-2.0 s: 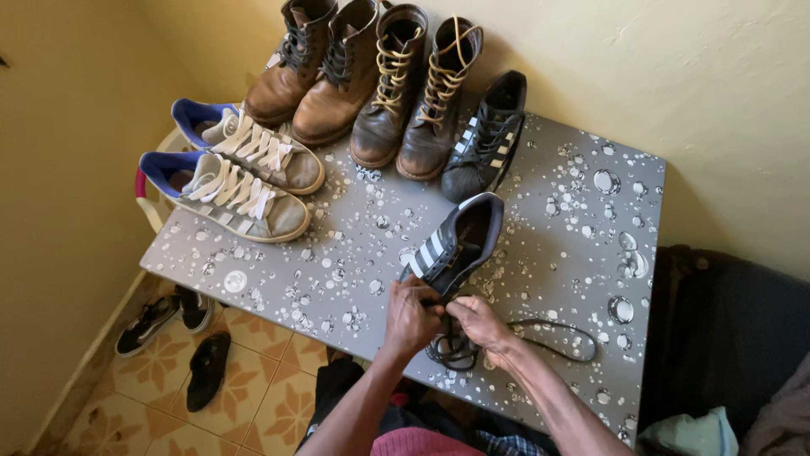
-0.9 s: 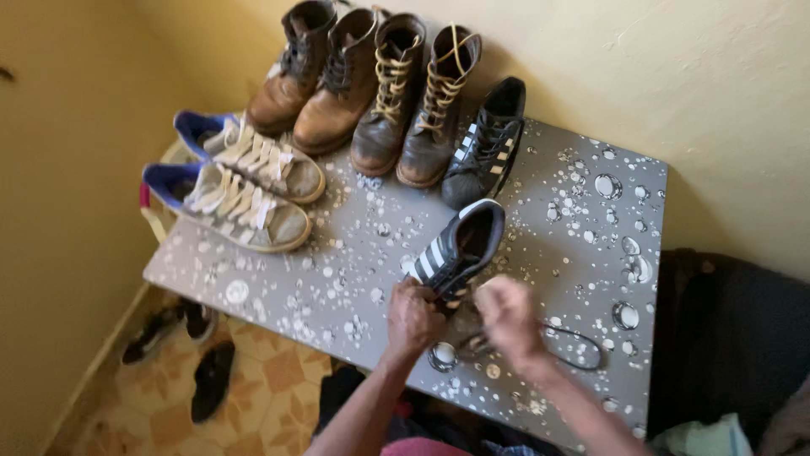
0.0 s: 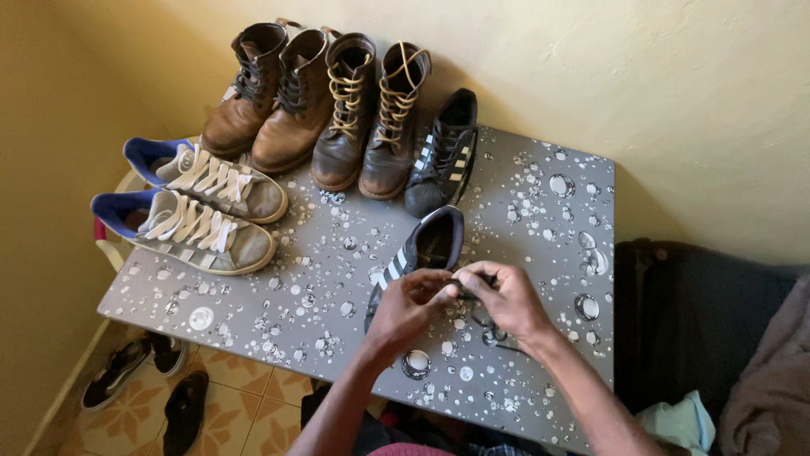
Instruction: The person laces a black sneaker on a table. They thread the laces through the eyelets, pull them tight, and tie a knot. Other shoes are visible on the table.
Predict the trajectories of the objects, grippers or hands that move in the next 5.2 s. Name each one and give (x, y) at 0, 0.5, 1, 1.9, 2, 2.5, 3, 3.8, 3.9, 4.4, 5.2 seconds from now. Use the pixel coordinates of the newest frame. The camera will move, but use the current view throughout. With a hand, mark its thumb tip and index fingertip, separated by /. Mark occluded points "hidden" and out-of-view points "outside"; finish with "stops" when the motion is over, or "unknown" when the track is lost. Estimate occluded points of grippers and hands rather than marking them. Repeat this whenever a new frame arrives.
black sneaker with white stripes: (419, 261) (419, 261) (419, 261) (420, 280) (422, 278) (471, 252) (479, 248) stops
black shoelace: (487, 317) (478, 315) (493, 309) (482, 355) (481, 354) (492, 342) (496, 342) (498, 341) (500, 334) (525, 311) (519, 318)
left hand: (453, 294)/(448, 279) (434, 287)/(432, 289) (421, 300)/(419, 309) (401, 324)/(378, 298) (407, 323)/(384, 294) (455, 290)/(438, 275) (450, 321)/(436, 283) (440, 267)/(435, 272) (412, 252)/(409, 257) (310, 220)/(310, 221) (345, 223)/(351, 219)
right hand: (463, 276)/(454, 278) (440, 300)/(435, 293) (442, 321)/(444, 324) (460, 295)/(457, 306) (459, 297)/(456, 308) (504, 306)/(497, 314) (501, 331)/(496, 333) (507, 323)/(504, 335) (521, 323)/(517, 327) (593, 318)/(588, 324) (595, 343)/(582, 342)

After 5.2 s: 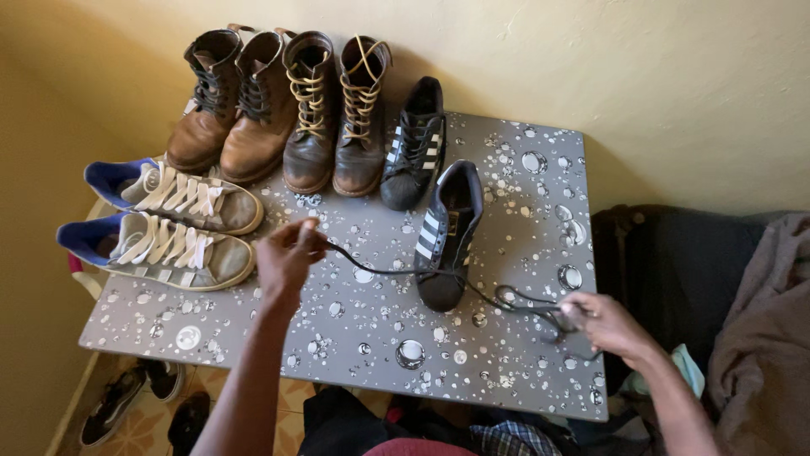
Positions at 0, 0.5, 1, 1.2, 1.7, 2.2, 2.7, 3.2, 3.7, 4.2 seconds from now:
black shoelace: (494, 298) (503, 299) (494, 325) (494, 325) (490, 326) (495, 324) (472, 317) (471, 313) (469, 313) (476, 318)
left hand: (311, 225)/(317, 221) (441, 274)/(444, 270) (453, 304)/(455, 301) (429, 285)/(416, 275) (436, 264)/(417, 263) (422, 274)/(418, 282) (441, 281)/(445, 276) (452, 271)/(456, 273) (453, 272)/(458, 273) (450, 279)/(451, 280)
right hand: (571, 313)/(559, 314) (510, 300)/(501, 284) (492, 328)/(483, 336) (492, 308)/(488, 318) (467, 293)/(464, 287) (455, 274)/(457, 268) (463, 269)/(464, 257) (467, 272)/(468, 255) (466, 279)/(466, 260) (461, 290)/(461, 274)

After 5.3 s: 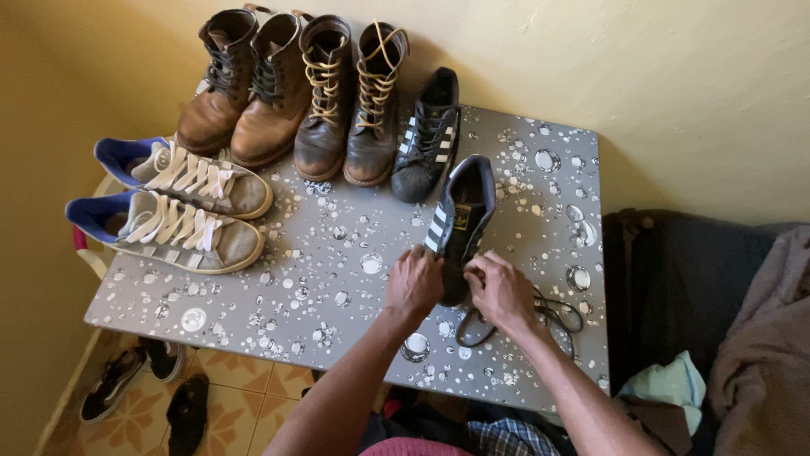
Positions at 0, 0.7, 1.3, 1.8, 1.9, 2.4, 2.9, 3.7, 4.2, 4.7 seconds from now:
left hand: (440, 261)/(433, 262) (433, 262)/(435, 261) (432, 263)/(435, 262) (432, 261)/(437, 265) (432, 261)/(436, 264) (434, 262)/(434, 266) (434, 263)/(437, 264) (430, 260)/(433, 261) (432, 257)/(428, 257) (422, 260)/(425, 256)
right hand: (468, 275)/(470, 273) (446, 267)/(448, 260) (444, 265)/(448, 259) (445, 269)/(448, 262) (444, 267)/(447, 262) (463, 267)/(465, 270) (456, 273)/(461, 272) (440, 265)/(444, 266) (437, 265)/(445, 264) (429, 283)/(446, 256)

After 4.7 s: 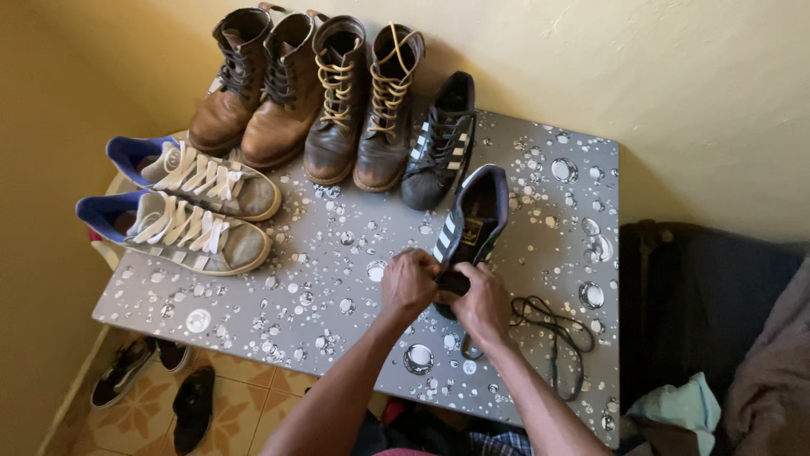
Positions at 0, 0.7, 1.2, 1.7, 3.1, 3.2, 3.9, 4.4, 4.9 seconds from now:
black sneaker with white stripes: (471, 236) (474, 231) (473, 235) (472, 241) (470, 242) (474, 242) (471, 244) (479, 252) (479, 252)
black shoelace: (544, 326) (550, 326) (549, 326) (524, 319) (546, 325) (545, 322) (453, 281) (446, 285) (376, 298)
left hand: (430, 273)/(432, 268) (446, 275)/(439, 278) (435, 267)/(439, 287) (321, 133)/(318, 173) (438, 277)/(431, 256) (436, 284)/(429, 276) (388, 231)/(394, 233) (285, 214)/(292, 199) (540, 349)/(540, 301)
right hand: (436, 298)/(455, 270) (464, 300)/(462, 277) (449, 295)/(456, 278) (434, 302)/(459, 277) (478, 299)/(475, 275) (462, 298)/(464, 269) (454, 307)/(461, 273) (648, 316)/(625, 269) (558, 327)/(533, 279)

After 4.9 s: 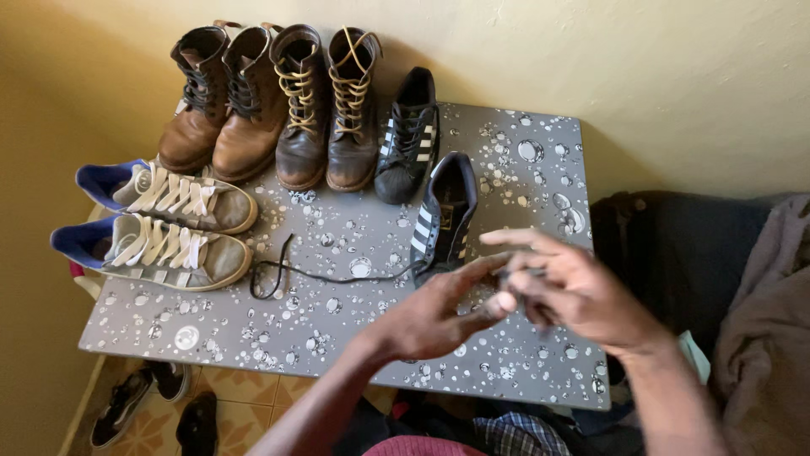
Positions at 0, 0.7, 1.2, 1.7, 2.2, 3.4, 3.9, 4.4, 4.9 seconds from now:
black shoelace: (348, 279) (408, 266) (402, 281) (341, 281) (339, 281) (341, 275) stops
left hand: (503, 306)/(503, 267) (313, 234)/(309, 250) (411, 270)/(413, 248) (446, 274)/(447, 274) (432, 262)/(442, 252) (445, 268)/(449, 259) (438, 266)/(442, 255) (443, 261)/(442, 252) (445, 257)/(440, 251)
right hand: (517, 284)/(492, 244) (551, 269)/(535, 255) (516, 292)/(497, 261) (440, 249)/(446, 244) (447, 254)/(466, 256) (472, 260)/(468, 250) (462, 255)/(477, 243) (458, 250)/(471, 244) (461, 252)/(480, 241)

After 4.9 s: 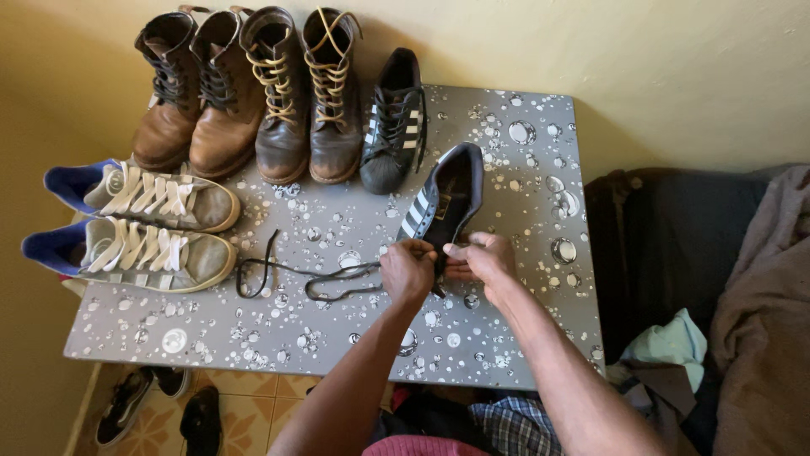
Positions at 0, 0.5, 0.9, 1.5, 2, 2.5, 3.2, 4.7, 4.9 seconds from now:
black sneaker with white stripes: (440, 212) (441, 215) (443, 213) (439, 213) (438, 212) (434, 212) (424, 213) stops
left hand: (433, 254)/(429, 248) (436, 266)/(439, 255) (430, 263)/(433, 258) (432, 264)/(432, 260) (433, 263)/(431, 258) (427, 266)/(428, 260) (433, 265)/(431, 262) stops
right hand: (450, 249)/(470, 236) (453, 250)/(472, 236) (454, 250)/(473, 236) (457, 257)/(462, 240) (446, 272)/(448, 260) stops

